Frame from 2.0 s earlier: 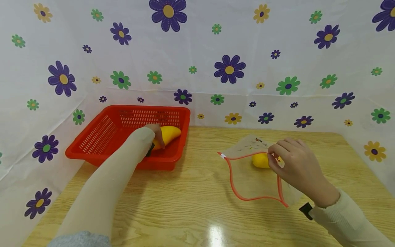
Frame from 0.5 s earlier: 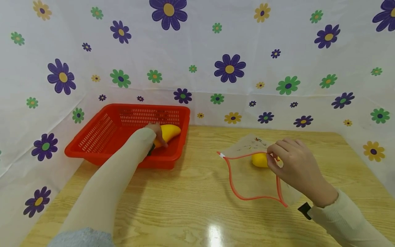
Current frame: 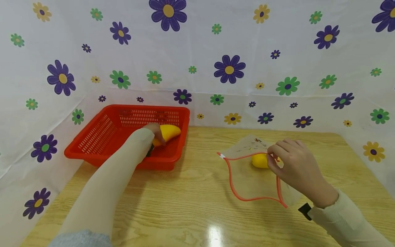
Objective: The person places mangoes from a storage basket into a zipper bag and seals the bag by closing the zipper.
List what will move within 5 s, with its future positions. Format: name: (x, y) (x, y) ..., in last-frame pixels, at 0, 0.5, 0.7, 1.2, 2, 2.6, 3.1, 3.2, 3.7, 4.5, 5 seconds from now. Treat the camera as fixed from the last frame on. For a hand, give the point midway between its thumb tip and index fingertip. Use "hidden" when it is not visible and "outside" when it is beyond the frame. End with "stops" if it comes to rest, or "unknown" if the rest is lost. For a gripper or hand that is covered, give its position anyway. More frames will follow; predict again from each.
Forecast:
large yellow mango: (165, 134) (162, 128) (161, 125) (156, 119) (154, 111) (164, 111) (178, 120) (180, 122) (195, 136) (205, 156) (211, 165)
left hand: (159, 137) (157, 132) (156, 130) (151, 124) (150, 115) (159, 116) (169, 125) (172, 127) (183, 138) (191, 156) (198, 164)

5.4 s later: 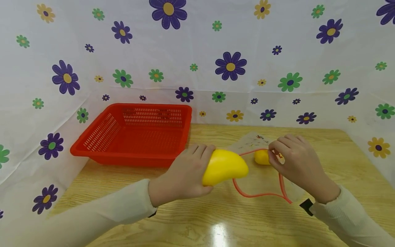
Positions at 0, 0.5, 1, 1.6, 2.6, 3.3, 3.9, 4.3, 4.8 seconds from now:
large yellow mango: (220, 167) (228, 175) (236, 184) (242, 182) (251, 179) (252, 178) (255, 177) stops
left hand: (207, 165) (214, 172) (222, 180) (226, 178) (233, 176) (234, 176) (239, 175) (242, 174) (246, 174)

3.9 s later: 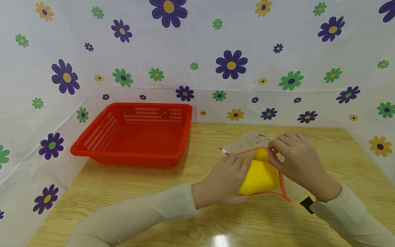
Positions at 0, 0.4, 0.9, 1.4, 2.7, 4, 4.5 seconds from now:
large yellow mango: (256, 176) (258, 176) (259, 176) (261, 176) (263, 175) (266, 173) (266, 171)
left hand: (240, 174) (243, 173) (247, 173) (249, 173) (253, 172) stops

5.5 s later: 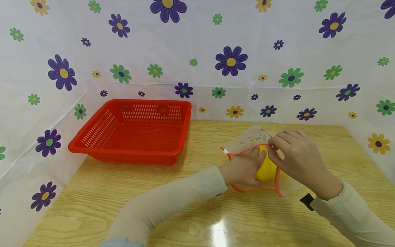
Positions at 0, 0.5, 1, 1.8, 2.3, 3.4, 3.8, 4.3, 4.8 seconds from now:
large yellow mango: (265, 165) (266, 163) (266, 162) stops
left hand: (253, 167) (252, 165) (253, 164) (255, 160) stops

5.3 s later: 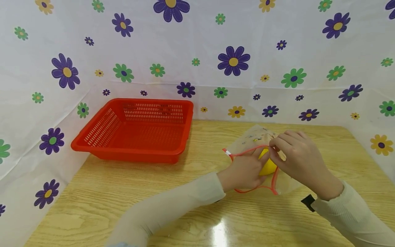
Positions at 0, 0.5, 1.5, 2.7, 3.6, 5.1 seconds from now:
clear printed zipper bag with red zipper: (262, 159) (263, 160) (263, 161) (265, 161) (267, 163) (272, 170)
left hand: (258, 162) (253, 167) (244, 175) (225, 158) (221, 156) (217, 165)
right hand: (261, 148) (262, 148) (262, 148) (265, 150) (265, 157) (265, 183)

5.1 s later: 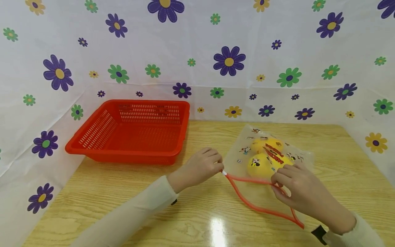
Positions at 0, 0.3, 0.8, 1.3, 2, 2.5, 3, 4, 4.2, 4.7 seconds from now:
left hand: (214, 166) (214, 173) (217, 179) (224, 187) (230, 189) stops
right hand: (262, 183) (263, 187) (266, 194) (264, 190) (265, 191) (263, 191) (260, 191) (236, 192) stops

